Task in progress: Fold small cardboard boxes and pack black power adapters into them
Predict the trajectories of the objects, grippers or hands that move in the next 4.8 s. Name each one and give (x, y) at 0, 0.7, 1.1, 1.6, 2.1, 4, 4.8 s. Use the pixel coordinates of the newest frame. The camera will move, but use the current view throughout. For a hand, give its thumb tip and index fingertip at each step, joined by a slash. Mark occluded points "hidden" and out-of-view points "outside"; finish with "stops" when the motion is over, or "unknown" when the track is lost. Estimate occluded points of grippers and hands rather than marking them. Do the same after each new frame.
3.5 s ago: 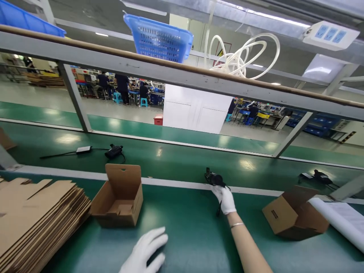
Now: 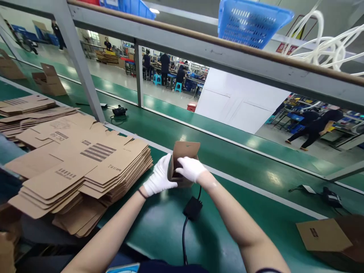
small brown cardboard box: (183, 165) (184, 166) (185, 168) (188, 168) (186, 166) (216, 130) (216, 130)
small brown cardboard box: hidden hidden hidden hidden hidden (199, 183) (197, 191)
left hand: (177, 180)/(173, 152) (174, 183)/(180, 177) (177, 184)/(183, 175) (180, 172)/(179, 172) (182, 172)/(182, 172) (202, 144)/(202, 143) (194, 158)/(187, 153)
right hand: (178, 170)/(182, 169) (225, 184)/(224, 175) (184, 170)/(182, 162) (185, 173)/(182, 168) (186, 166)/(185, 167) (240, 170)/(234, 149) (220, 176)/(206, 156)

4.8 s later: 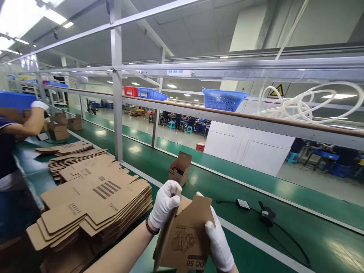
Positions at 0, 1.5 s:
small brown cardboard box: (185, 235) (176, 189)
left hand: (181, 195)/(179, 190) (154, 180)/(156, 174)
right hand: (209, 218)/(200, 195) (225, 200)/(221, 191)

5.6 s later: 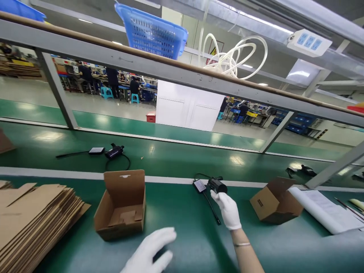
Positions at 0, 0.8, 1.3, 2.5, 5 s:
small brown cardboard box: (121, 206) (121, 206) (121, 206) (128, 203) (119, 206)
black power adapter with cable: (217, 187) (137, 250) (129, 246) (116, 217) hidden
left hand: (173, 245)/(177, 226) outside/(151, 247) (136, 266)/(133, 226) (120, 236)/(102, 193) unknown
right hand: (221, 191)/(217, 199) (156, 246)/(161, 238) (130, 262)/(134, 225) (112, 215)/(121, 209) (127, 214)/(127, 212)

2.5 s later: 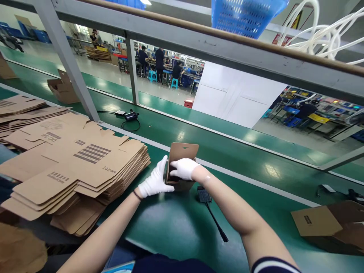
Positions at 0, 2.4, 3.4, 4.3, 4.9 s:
small brown cardboard box: (182, 167) (182, 165) (212, 139) (213, 128) (213, 128)
small brown cardboard box: hidden hidden (100, 151) (201, 175) (199, 174)
right hand: (172, 170)/(176, 169) (180, 174)/(178, 173) (201, 149)/(205, 141) (223, 162)/(210, 156) (207, 172)/(204, 166)

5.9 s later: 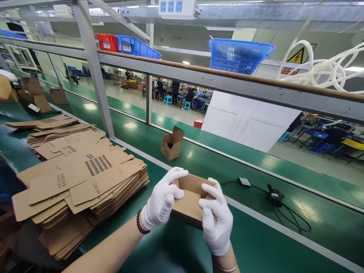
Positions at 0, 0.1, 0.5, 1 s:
small brown cardboard box: (191, 200) (190, 201) (191, 200) (177, 172)
left hand: (171, 197)/(182, 200) (171, 198)/(182, 202) (171, 203)/(179, 204) (159, 168)/(149, 151)
right hand: (205, 205)/(199, 206) (205, 206)/(200, 208) (205, 208)/(200, 210) (221, 183)/(220, 172)

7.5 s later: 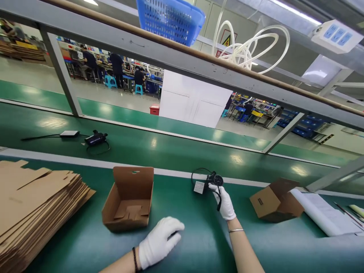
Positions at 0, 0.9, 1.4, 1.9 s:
black power adapter with cable: (214, 180) (171, 217) (147, 241) (136, 235)
left hand: (178, 234)/(184, 232) (171, 232)/(181, 210) outside/(154, 218) (148, 250)/(136, 214)
right hand: (219, 185)/(210, 187) (185, 258)/(186, 256) (174, 259)/(173, 246) (136, 243)/(144, 219)

